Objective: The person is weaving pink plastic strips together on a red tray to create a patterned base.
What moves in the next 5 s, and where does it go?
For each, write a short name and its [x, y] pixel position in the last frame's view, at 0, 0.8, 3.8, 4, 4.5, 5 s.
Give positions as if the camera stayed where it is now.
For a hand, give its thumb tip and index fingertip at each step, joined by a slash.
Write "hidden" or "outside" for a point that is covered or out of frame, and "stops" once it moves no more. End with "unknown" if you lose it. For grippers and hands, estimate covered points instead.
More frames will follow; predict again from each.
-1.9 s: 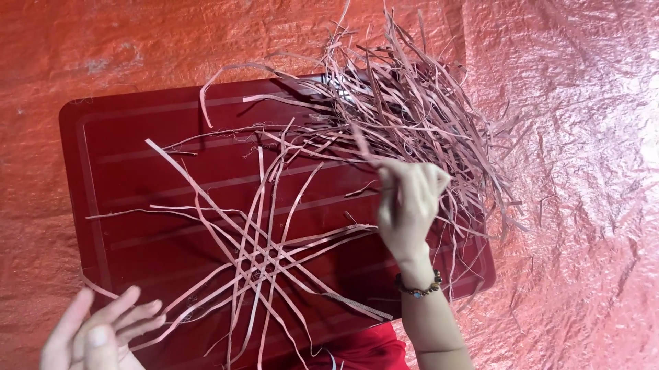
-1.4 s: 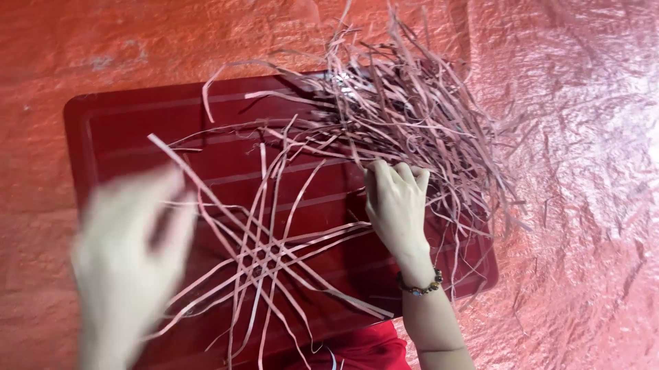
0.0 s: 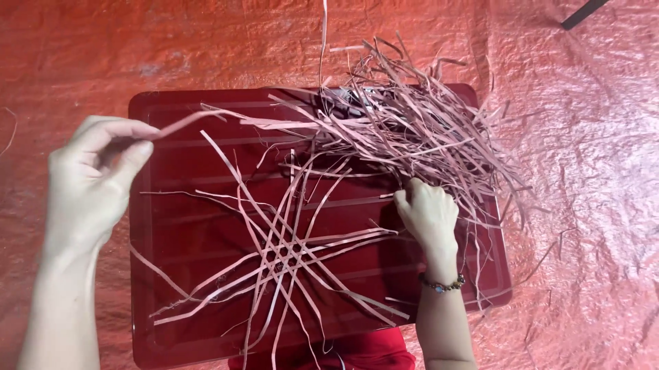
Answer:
single pink plastic strip: [201, 115] [212, 135] [352, 253] [266, 224] [223, 235] [275, 345]
left hand: [150, 144]/[153, 134] [134, 131]/[158, 130] [214, 309]/[217, 294] [118, 300]/[140, 300] [125, 296]/[136, 294] outside/[198, 360]
right hand: [405, 192]/[414, 201] [398, 189]/[415, 198] [493, 164]/[488, 181] [548, 172]/[518, 170] [419, 178]/[460, 131] [319, 288]/[312, 251]

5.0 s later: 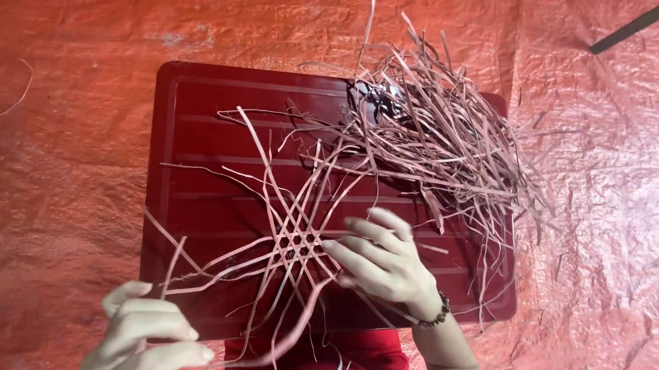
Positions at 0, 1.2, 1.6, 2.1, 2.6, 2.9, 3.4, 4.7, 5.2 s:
single pink plastic strip: [289, 339] [259, 230] [304, 188] [310, 167] [302, 161] [301, 166] [304, 163] [285, 179] [258, 268]
left hand: [210, 356]/[212, 345] [146, 246]/[145, 247] [167, 254]/[124, 249] [279, 231]/[262, 209] [276, 224]/[270, 216] [277, 230]/[285, 221] [308, 262]/[279, 199] [312, 241]/[304, 238] [301, 241]/[307, 215]
right hand: [339, 286]/[334, 248] [328, 214]/[348, 228] [367, 217]/[370, 208] [360, 212]/[355, 204] [330, 197]/[322, 201] [326, 199]/[320, 203] [323, 198]/[314, 200] [321, 214]/[316, 213] [324, 227]/[317, 228]

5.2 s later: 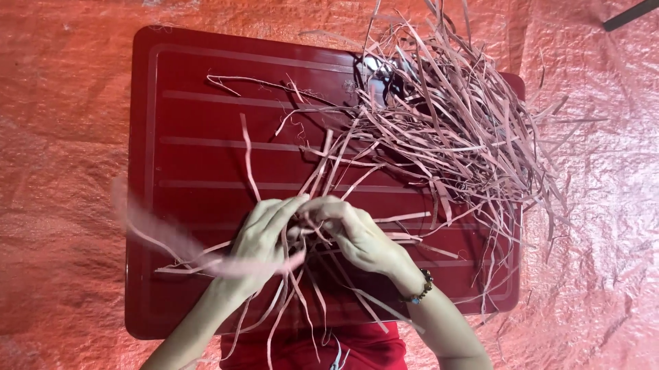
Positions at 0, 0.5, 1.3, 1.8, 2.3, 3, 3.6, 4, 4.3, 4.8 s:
single pink plastic strip: [252, 267] [271, 233] [296, 184] [301, 210] [313, 223] [312, 220] [312, 221] [308, 228] stops
woven pink strip base: [306, 241] [304, 246] [298, 246] [298, 251] [296, 249] [293, 247] [291, 250] [283, 255] [287, 252] [289, 250]
left hand: [299, 234]/[306, 207] [301, 232]/[307, 226] [294, 237]/[299, 237] [298, 240]/[300, 240] [291, 228]/[297, 222] [293, 219]/[283, 206] [292, 227]/[271, 192] [269, 235]/[257, 186] [277, 233]/[259, 193] [280, 230]/[282, 218]
right hand: [325, 222]/[317, 223] [430, 182]/[422, 180] [367, 209]/[359, 209] [351, 226]/[353, 230] [349, 224]/[348, 223] [370, 228]/[368, 233] [372, 230]/[372, 229] [368, 239]/[373, 237] [367, 233]/[369, 232] [368, 234]/[361, 233]

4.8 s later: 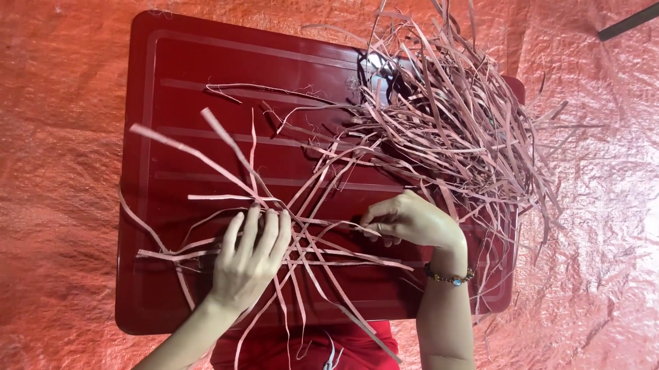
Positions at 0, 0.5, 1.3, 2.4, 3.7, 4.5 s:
woven pink strip base: [290, 247] [291, 246] [292, 243] [294, 238] [309, 240] [308, 240]
left hand: [281, 225]/[285, 214] [275, 228]/[282, 216] [280, 229]/[279, 217] [280, 236]/[316, 208] [307, 264]/[299, 220] [305, 262]/[296, 222]
right hand: [370, 232]/[363, 231] [351, 228]/[348, 223] [348, 222]/[344, 214] [338, 226]/[322, 218] [322, 255]/[321, 219] [322, 252]/[318, 212]

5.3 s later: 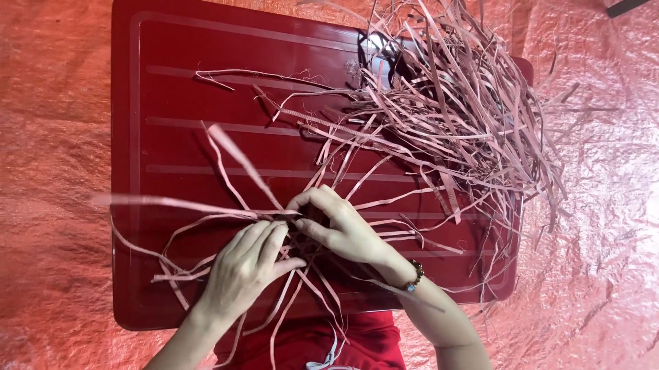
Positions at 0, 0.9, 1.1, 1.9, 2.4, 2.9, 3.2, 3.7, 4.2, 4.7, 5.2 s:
single pink plastic strip: [288, 220] [289, 218] [288, 219] [293, 222] [298, 219] [300, 219] [302, 222] [302, 221] [302, 224] [297, 220] [285, 232]
left hand: [305, 261]/[282, 225] [287, 222]/[294, 207] [285, 226]/[292, 215] [283, 231]/[292, 220] [300, 233]/[310, 232] [303, 224]/[301, 209] [300, 224]/[301, 215] [298, 228]/[304, 223] [293, 218]/[296, 210] [301, 239]/[289, 210] [314, 275]/[285, 239]
right hand: [299, 222]/[290, 210] [300, 238]/[296, 234] [297, 235]/[296, 228] [303, 218]/[299, 215] [301, 210]/[309, 206] [313, 207]/[312, 216] [316, 211]/[315, 220] [318, 203]/[313, 206] [319, 205]/[320, 200] [319, 241]/[319, 219] [315, 250]/[292, 222]

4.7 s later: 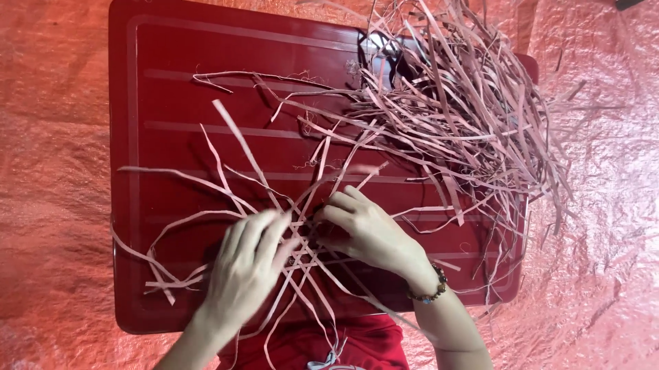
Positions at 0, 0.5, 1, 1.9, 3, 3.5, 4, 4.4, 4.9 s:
single pink plastic strip: [295, 223] [283, 234] [285, 227] [290, 227] [290, 216] [280, 215] [281, 214] stops
woven pink strip base: [302, 247] [295, 256] [297, 249] [300, 248] [297, 239] stops
left hand: [298, 242]/[286, 213] [313, 278]/[283, 241] [310, 268]/[289, 239] [310, 263]/[292, 239] [316, 258]/[269, 229] [312, 255]/[270, 235] [311, 254]/[275, 237] [311, 253]/[275, 235] [314, 255]/[280, 225]
right hand: [317, 243]/[317, 221] [314, 252]/[289, 225] [322, 244]/[300, 214] [319, 243]/[302, 216] [309, 231]/[292, 208] [310, 230]/[282, 211] [318, 227]/[283, 214] [315, 224]/[284, 215] [310, 223]/[290, 205]

